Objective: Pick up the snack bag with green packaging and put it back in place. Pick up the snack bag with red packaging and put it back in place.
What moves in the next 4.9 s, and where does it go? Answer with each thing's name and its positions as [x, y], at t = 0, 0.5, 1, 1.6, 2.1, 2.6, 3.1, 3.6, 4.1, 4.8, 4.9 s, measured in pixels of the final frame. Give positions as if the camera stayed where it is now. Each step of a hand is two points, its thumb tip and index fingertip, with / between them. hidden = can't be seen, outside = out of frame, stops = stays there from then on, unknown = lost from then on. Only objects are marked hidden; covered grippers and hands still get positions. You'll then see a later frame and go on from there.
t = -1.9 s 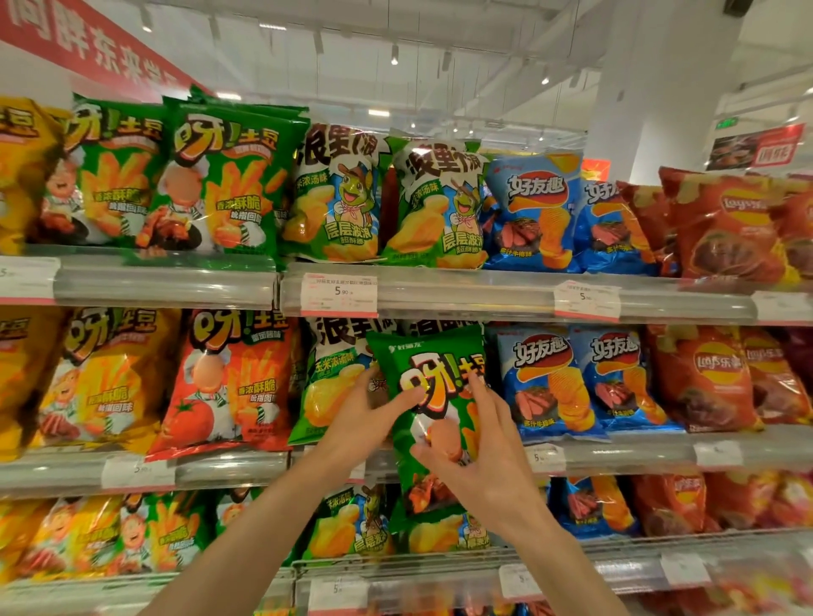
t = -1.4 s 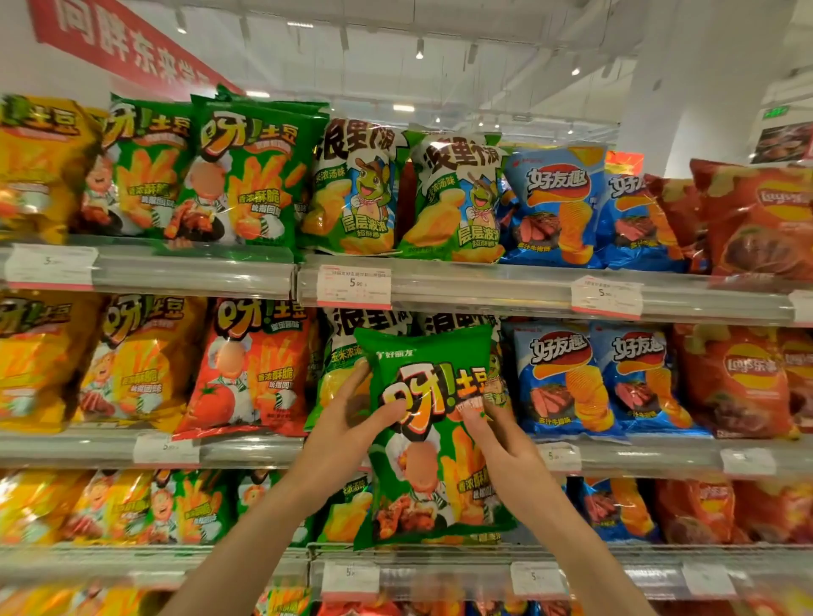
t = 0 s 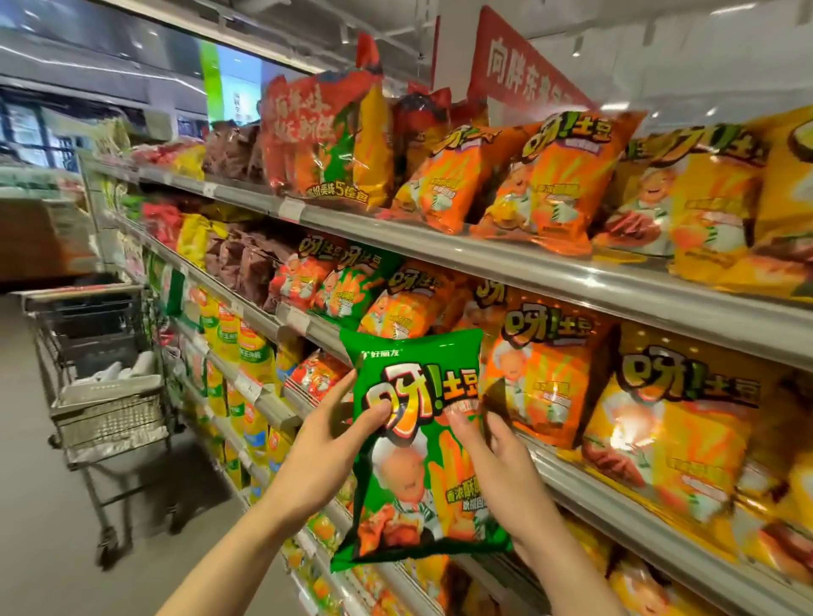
green potato snack bag: [419, 447] [370, 354] [430, 337] [450, 335] [456, 343] [456, 345] [455, 341] stops
left hand: [388, 407]/[370, 365] [347, 312]/[342, 296] [396, 301]/[404, 287] [412, 334]/[424, 300] [429, 328]/[447, 299] [432, 330]/[449, 300] [425, 322]/[437, 298] [330, 268]/[335, 252] [330, 270]/[337, 260] [324, 260]/[330, 247] [320, 259]/[326, 247]
right hand: [458, 406]/[476, 391] [383, 311]/[395, 324] [441, 295]/[464, 310] [452, 306]/[482, 312] [444, 330]/[479, 314] [445, 333]/[477, 309] [446, 327]/[484, 312] [369, 272]/[413, 269] [343, 272]/[378, 275] [339, 263]/[376, 261] [337, 263]/[375, 261]

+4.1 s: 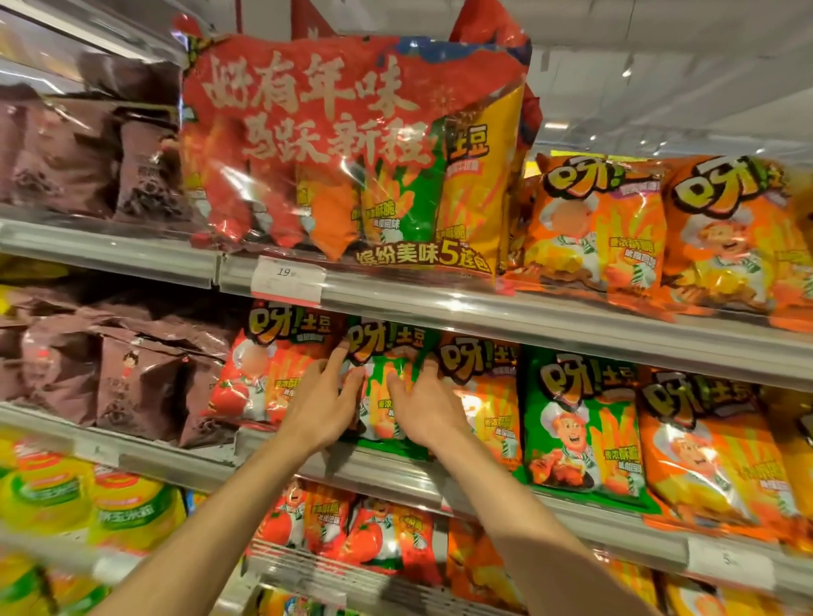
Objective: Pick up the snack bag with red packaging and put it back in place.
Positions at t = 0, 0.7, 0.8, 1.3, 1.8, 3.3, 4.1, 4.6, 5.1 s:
green potato snack bag: [385, 385] [382, 382] [381, 381] [422, 419] [625, 496] outside outside outside outside
left hand: [360, 366]/[347, 342] [355, 355]/[339, 326] [355, 357]/[336, 327] [401, 425]/[380, 371] [616, 515]/[572, 435] outside outside outside outside
right hand: [395, 368]/[431, 356] [392, 357]/[428, 338] [394, 360]/[430, 339] [450, 423]/[485, 377] [677, 519]/[695, 456] outside outside outside outside

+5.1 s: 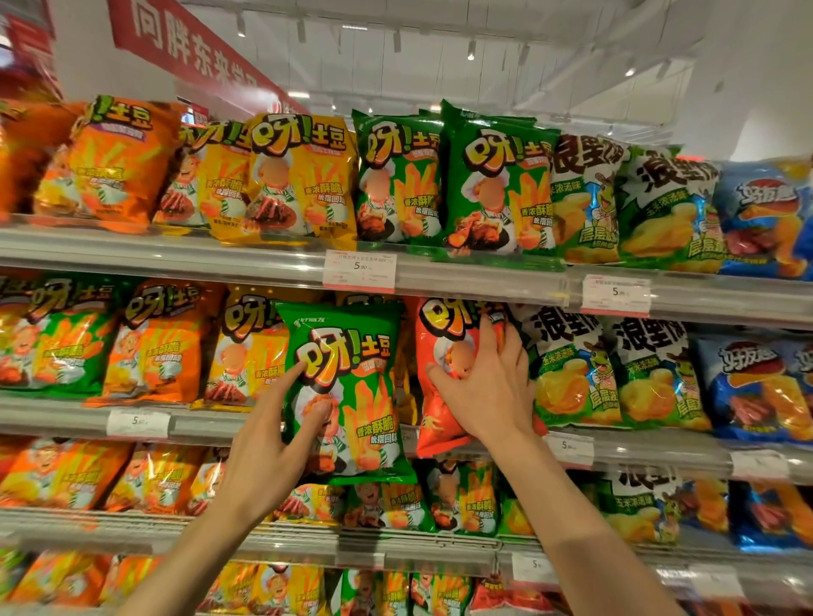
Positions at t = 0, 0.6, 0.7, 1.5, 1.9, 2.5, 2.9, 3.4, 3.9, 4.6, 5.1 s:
green potato snack bag: [346, 390] [428, 392] [442, 394] [471, 359] [476, 359] [466, 348] [466, 348] [466, 348] [466, 348] hidden hidden
red tomato snack bag: [467, 375] [542, 422] [560, 427] [598, 415] [586, 412] [538, 426] [519, 440] [403, 481] [81, 471] outside outside
left hand: [325, 406]/[306, 357] [421, 403]/[397, 357] [438, 401]/[412, 356] [471, 359]/[448, 330] [473, 358]/[449, 329] [539, 364]/[517, 352] [506, 387]/[493, 365] [374, 434]/[358, 404] outside outside outside
right hand: [431, 361]/[489, 314] [519, 428]/[573, 363] [538, 431]/[596, 371] [576, 414]/[640, 371] [567, 411]/[625, 371] [528, 427]/[580, 367] [577, 408]/[581, 372] [440, 443]/[428, 437] [77, 424]/[81, 421] outside outside

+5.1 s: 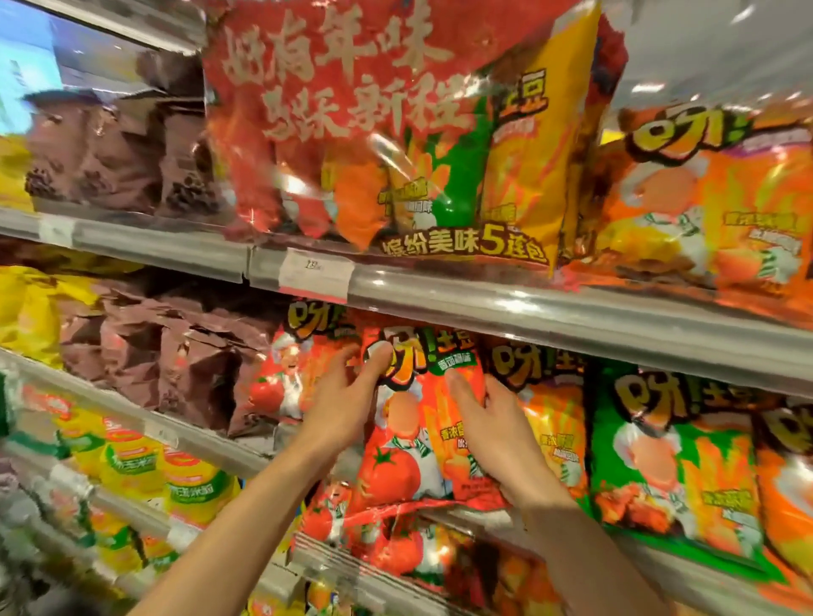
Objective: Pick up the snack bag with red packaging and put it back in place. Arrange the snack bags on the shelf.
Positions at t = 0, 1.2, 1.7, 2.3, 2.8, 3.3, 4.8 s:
green potato snack bag: [673, 467] [673, 467] [673, 467] [652, 450] [658, 452] [661, 451] outside
red tomato snack bag: [422, 422] [437, 389] [421, 386] [414, 367] stops
left hand: [387, 345]/[378, 349] [336, 383]/[340, 345] [336, 374]/[338, 341] [570, 430]/[550, 368] [666, 435]/[625, 377] [678, 424]/[640, 361] unknown
right hand: [451, 368]/[455, 404] [360, 382]/[397, 352] [402, 369]/[441, 340] [681, 425]/[759, 413] [703, 442]/[749, 435] [717, 434]/[751, 420] unknown

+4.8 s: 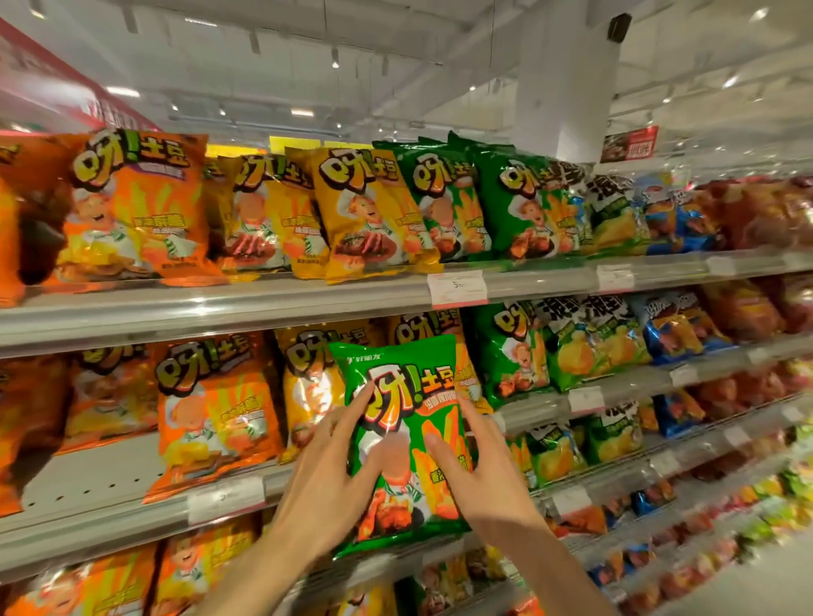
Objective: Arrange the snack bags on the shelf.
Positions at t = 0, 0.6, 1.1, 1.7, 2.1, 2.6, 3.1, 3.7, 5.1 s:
green potato snack bag: [404, 445] [421, 398] [415, 396] [418, 400] [385, 410] [361, 425] [405, 404] [433, 366] [445, 363]
yellow potato snack bag: [438, 343] [438, 343] [438, 343] [437, 360] [426, 361] [442, 363] [485, 375] [535, 375] [469, 421]
left hand: [392, 439]/[369, 376] [421, 390]/[390, 345] [426, 401]/[380, 357] [419, 404]/[374, 357] [378, 415]/[349, 368] [349, 434]/[324, 383] [402, 407]/[374, 362] [420, 356]/[402, 320] [487, 421]/[432, 380]
right hand: [432, 428]/[460, 379] [442, 383]/[450, 343] [434, 388]/[436, 344] [443, 347]/[464, 334] [438, 339]/[450, 339] [461, 332]/[476, 319] [508, 347]/[517, 321] [562, 357]/[564, 333] [505, 401]/[484, 379]

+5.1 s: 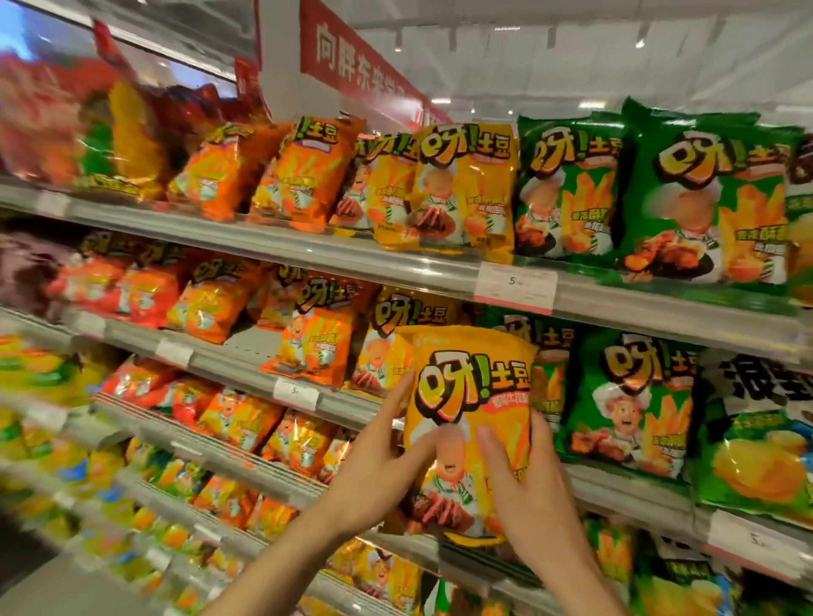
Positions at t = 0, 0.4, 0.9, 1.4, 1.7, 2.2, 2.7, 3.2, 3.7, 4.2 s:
yellow potato snack bag: [465, 432] [285, 360] [255, 326] [308, 333] [320, 336] [316, 334] [302, 322] [302, 323] [309, 325] [286, 315]
orange potato snack bag: [318, 328] [318, 328] [301, 322] [285, 316] [300, 322] [259, 307] [244, 306] [243, 308] [244, 308] [230, 301]
left hand: [445, 428]/[417, 362] [269, 358]/[259, 309] [245, 318]/[247, 280] [278, 320]/[281, 289] [300, 332]/[296, 296] [249, 311]/[245, 277] [231, 308]/[238, 286] [249, 332]/[253, 299] [251, 333]/[253, 300] [239, 334]/[240, 300]
right hand: [483, 423]/[505, 398] [293, 345]/[347, 330] [261, 309]/[315, 303] [313, 313]/[369, 307] [325, 312]/[382, 309] [323, 311]/[378, 308] [307, 299]/[357, 303] [287, 325]/[321, 304] [291, 329]/[327, 311] [275, 338]/[321, 308]

